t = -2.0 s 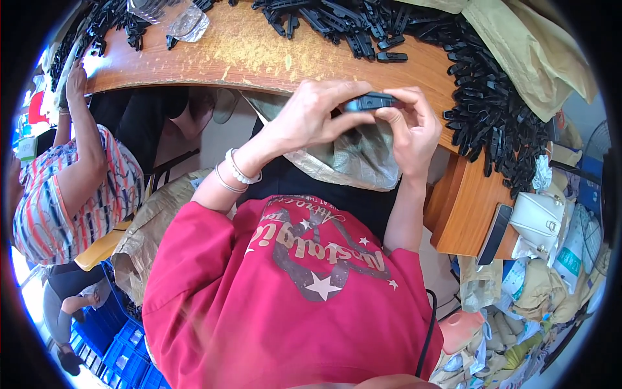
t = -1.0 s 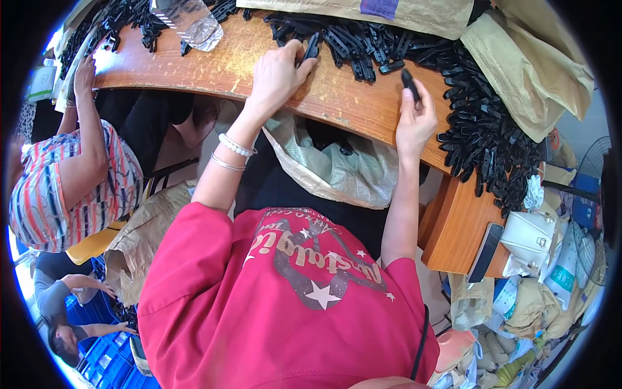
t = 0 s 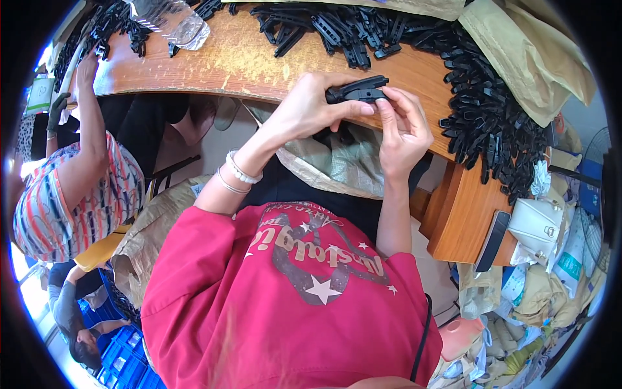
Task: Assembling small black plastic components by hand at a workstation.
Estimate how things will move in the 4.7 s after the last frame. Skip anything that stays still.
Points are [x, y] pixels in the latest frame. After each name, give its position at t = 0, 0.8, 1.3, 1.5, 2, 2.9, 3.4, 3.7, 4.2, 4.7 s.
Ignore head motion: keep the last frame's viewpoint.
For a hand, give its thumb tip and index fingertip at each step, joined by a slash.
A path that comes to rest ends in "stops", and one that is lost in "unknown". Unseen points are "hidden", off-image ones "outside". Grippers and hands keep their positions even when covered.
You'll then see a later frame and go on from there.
large printed paper sack: [398, 5] [398, 5] [398, 5] [398, 5] [398, 5] outside outside outside outside outside
pile of short black plastic caps: [488, 119] [488, 119] [496, 110] [477, 88] [476, 94] [461, 85] stops
pile of long black plastic levers: [330, 29] [330, 29] [330, 29] [330, 29] [330, 29] [330, 29] [330, 29] [330, 29] [330, 29] [294, 33]
left hand: [369, 106]/[365, 91] [374, 150]/[377, 121] [461, 168]/[482, 148] [451, 135]/[466, 121] [426, 136]/[451, 109] unknown
right hand: [383, 100]/[386, 89] [495, 154]/[498, 147] [497, 131]/[501, 129] [478, 105]/[489, 104] [467, 114]/[486, 108] [321, 86]/[335, 43] [296, 84]/[287, 39] [298, 80]/[290, 35] [303, 77]/[297, 35] [304, 66]/[311, 26]

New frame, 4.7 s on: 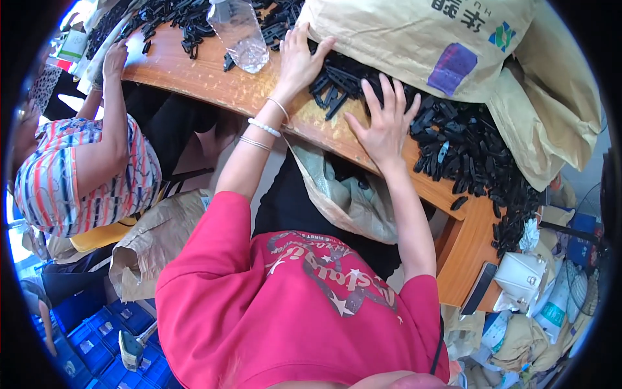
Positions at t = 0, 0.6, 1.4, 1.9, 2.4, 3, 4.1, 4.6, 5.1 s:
pile of long black plastic levers: [345, 83] [369, 92] [363, 98] [380, 115] stops
long black plastic lever: hidden hidden [305, 68] [375, 152] [376, 151] [393, 165] hidden hidden hidden
short black plastic cap: hidden hidden hidden hidden [434, 152] [396, 176] hidden hidden hidden
short black plastic cap: hidden hidden hidden [394, 151] [394, 151] [394, 151] [404, 159] [383, 185] [393, 179]
left hand: [335, 43]/[304, 21] [377, 104]/[344, 68] [299, 70]/[295, 67] [365, 147]/[370, 149] [371, 164]/[381, 154] [391, 186]/[401, 162] [362, 94]/[359, 89] [387, 168]/[383, 165] [394, 190]/[398, 166]
right hand: [347, 116]/[364, 83] [360, 132]/[377, 103] [344, 138]/[346, 115] [438, 160]/[437, 144] [434, 158]/[438, 146] [399, 182]/[406, 170] [405, 164]/[411, 151] [389, 183]/[391, 178] [402, 179]/[405, 176]

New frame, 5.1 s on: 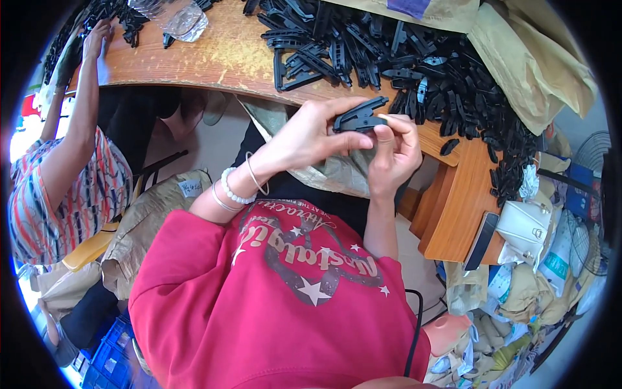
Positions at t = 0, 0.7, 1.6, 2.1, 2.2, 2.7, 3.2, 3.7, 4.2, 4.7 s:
open woven collection sack: [326, 167] [326, 167] [326, 167] [326, 167] [326, 167] [326, 167] [326, 167] [326, 167] [326, 157] [329, 193]
long black plastic lever: hidden hidden hidden [335, 84] [336, 90] [337, 115] [364, 117] [359, 123] hidden hidden
short black plastic cap: hidden hidden hidden [413, 107] [412, 111] [424, 109] [360, 133] [366, 134] hidden hidden
left hand: [367, 136]/[370, 108] [358, 134]/[359, 108] [319, 74]/[328, 61] [325, 89]/[323, 81] [332, 92]/[327, 87] [331, 117]/[336, 103] [353, 114]/[363, 112] [355, 147]/[362, 117] [303, 190]/[315, 130] [268, 210]/[267, 203]
right hand: [375, 122]/[380, 119] [367, 130]/[377, 116] [401, 80]/[404, 71] [423, 91]/[420, 86] [417, 105]/[414, 99] [408, 94]/[416, 90] [370, 136]/[375, 129] [370, 138]/[382, 119] [349, 177]/[355, 158] [369, 232]/[358, 222]

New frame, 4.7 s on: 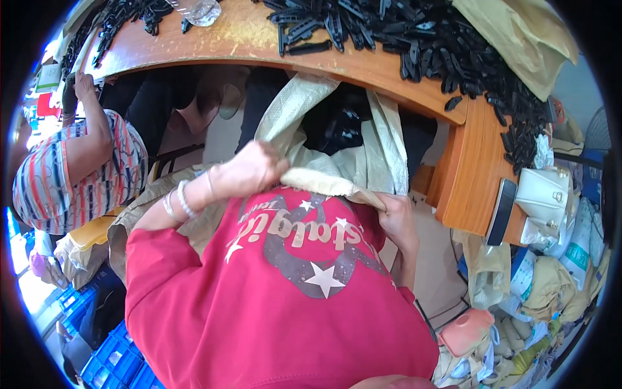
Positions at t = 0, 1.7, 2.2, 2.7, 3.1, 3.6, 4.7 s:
open woven collection sack: [335, 151] [326, 133] stops
long black plastic lever: [309, 48] [306, 45] [306, 46] [322, 52] [339, 67] [360, 77] hidden
short black plastic cap: [453, 103] [457, 106] [454, 99] [457, 97] [379, 88] [360, 86] hidden
left hand: [276, 176]/[275, 169] [313, 55]/[301, 51] [310, 55]/[301, 52] [321, 54]/[320, 59] [337, 68]/[347, 67] [359, 100]/[360, 79] [367, 36]/[343, 27]
right hand: [382, 203]/[370, 192] [452, 101]/[462, 94] [459, 102]/[461, 94] [455, 104]/[463, 102] [391, 101]/[389, 84] [368, 96]/[378, 74] [414, 78]/[417, 73]

